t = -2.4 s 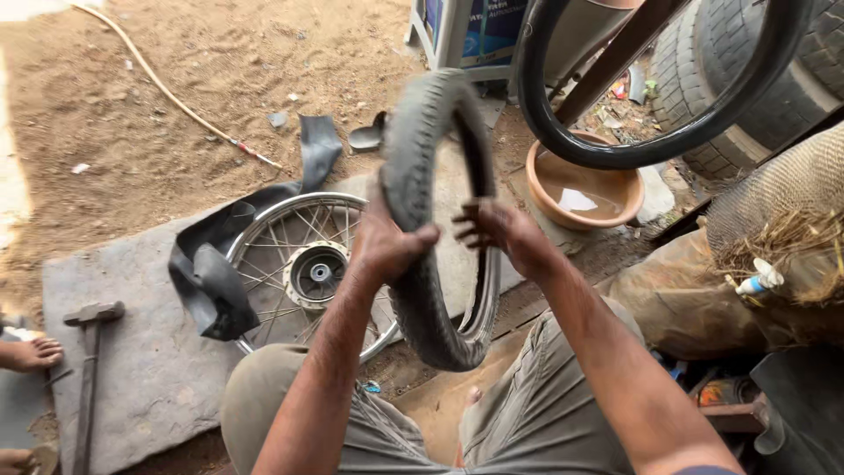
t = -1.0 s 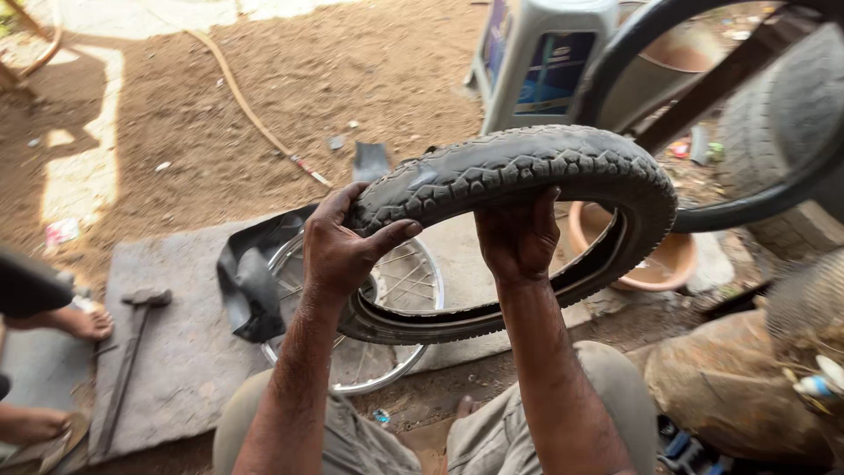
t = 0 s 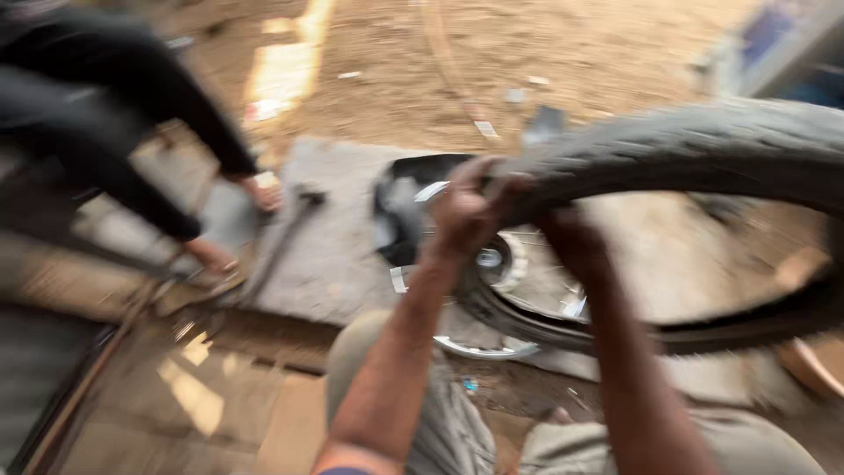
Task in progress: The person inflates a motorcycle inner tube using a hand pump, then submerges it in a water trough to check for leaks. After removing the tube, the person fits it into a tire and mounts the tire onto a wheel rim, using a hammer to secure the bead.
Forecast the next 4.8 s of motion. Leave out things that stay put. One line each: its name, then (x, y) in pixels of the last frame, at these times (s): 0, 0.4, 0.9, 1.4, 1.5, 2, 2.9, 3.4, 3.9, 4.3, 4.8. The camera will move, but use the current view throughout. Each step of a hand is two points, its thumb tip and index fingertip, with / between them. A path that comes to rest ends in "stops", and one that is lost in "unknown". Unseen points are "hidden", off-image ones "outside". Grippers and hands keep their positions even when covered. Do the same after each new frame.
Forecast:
black treaded motorcycle tire: (666, 224) (629, 242) (647, 201) (668, 229) (687, 245) (707, 246) (675, 218) (678, 245) (681, 268) (634, 252) (605, 272)
left hand: (524, 178)/(511, 161) (546, 180)/(523, 154) (520, 189)/(477, 125) (568, 196)/(509, 136) (602, 209)/(540, 136) (529, 186)/(496, 139) (577, 186)/(528, 120) (629, 195)/(580, 111) (553, 146)/(544, 135) (429, 166)/(424, 206) (422, 174)/(445, 170)
right hand: (513, 232)/(524, 226) (479, 261)/(474, 249) (828, 186)/(810, 153) (567, 213)/(571, 189) (501, 249)/(507, 229) (549, 229)/(546, 213) (544, 218)/(540, 187) (564, 341)/(569, 319) outside/(823, 408) (825, 360)/(774, 382) outside

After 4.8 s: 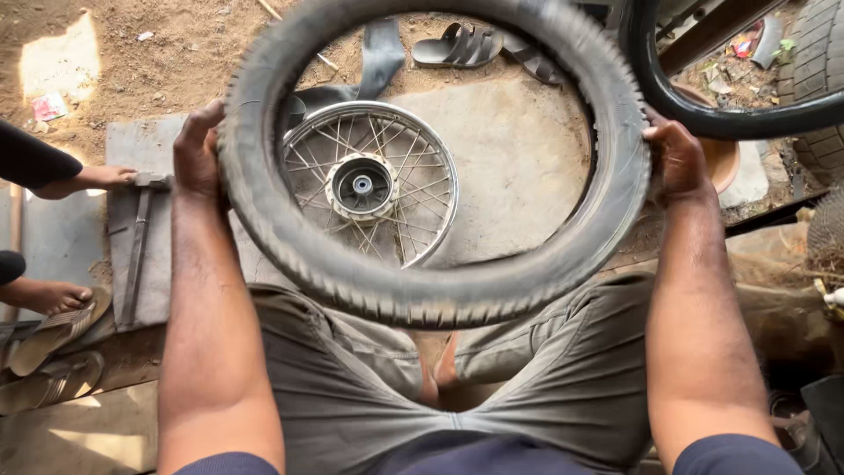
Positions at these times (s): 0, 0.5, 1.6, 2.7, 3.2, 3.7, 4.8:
black treaded motorcycle tire: (435, 148) (384, 78) (652, 128) (670, 157) (671, 151) (671, 146) (440, 169)
chrome spoked wheel rim: (363, 187) (363, 187) (363, 187) (370, 168) (437, 174) stops
flat deflated black inner tube: (330, 95) (330, 95) (330, 95) (330, 95) (330, 95) (307, 116) (275, 164)
left hand: (215, 104)/(252, 98) (223, 140)/(202, 103) (443, 161)/(401, 134) (389, 226)/(329, 185) (466, 229)/(411, 189) (360, 179)/(306, 160) (360, 149)/(330, 160)
right hand: (653, 127)/(633, 105) (558, 114)/(581, 68) (726, 140)/(818, 131) (759, 153)/(774, 169) (751, 170)/(791, 196) (749, 149)/(778, 175) (537, 170)/(549, 161)

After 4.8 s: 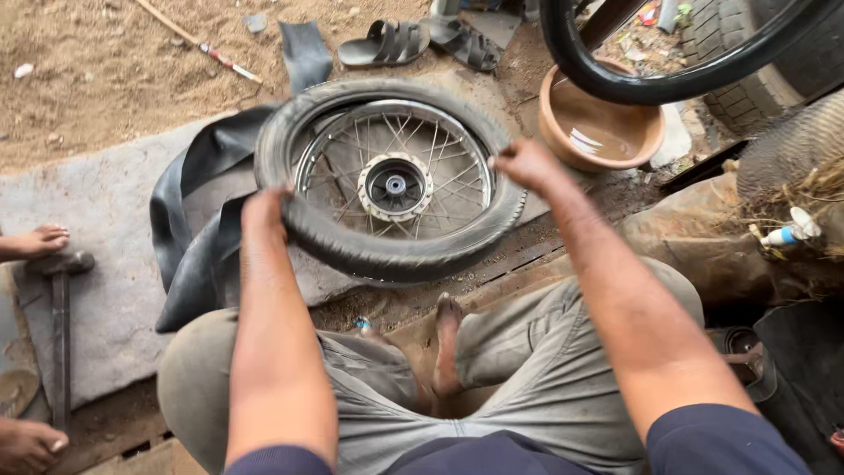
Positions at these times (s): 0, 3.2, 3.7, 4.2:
right hand: (487, 167)/(496, 155) (618, 371)/(616, 362) (601, 340)/(610, 332) (622, 259)/(626, 251)

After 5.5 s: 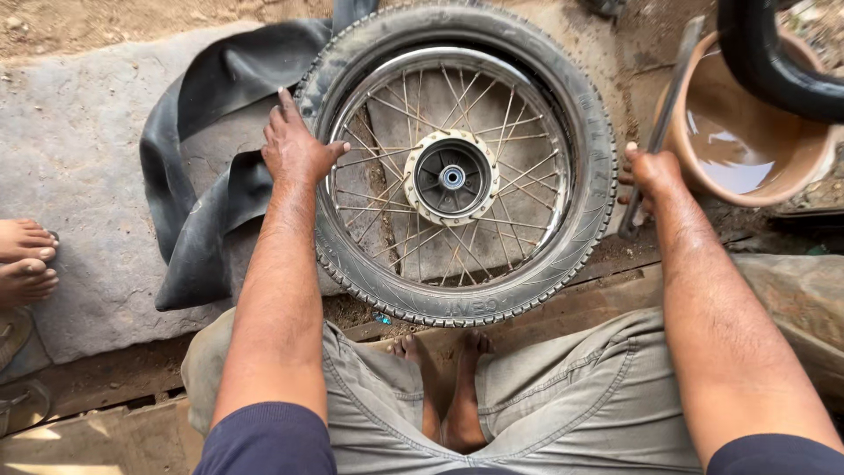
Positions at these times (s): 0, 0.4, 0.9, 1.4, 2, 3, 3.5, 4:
black treaded motorcycle tire: (455, 164) (459, 165) (455, 167) (464, 172) (457, 159) (479, 162) (473, 171) (479, 186)
long metal tire lever: (662, 125) (655, 113) (637, 105) (643, 121) (609, 56) (444, 181) (469, 159) (482, 138)
left hand: (347, 150)/(274, 89) (326, 147)/(276, 108) (340, 170)/(265, 129) (342, 157)/(283, 137) (342, 137)/(294, 100) (349, 155)/(289, 127) (349, 163)/(291, 142) (347, 169)/(291, 151)
right hand: (629, 152)/(631, 159) (621, 140)/(623, 153) (609, 127)/(614, 136) (613, 137)/(620, 141) (575, 48)/(573, 45) (426, 169)/(431, 185) (457, 150)/(457, 172) (465, 133)/(470, 157)

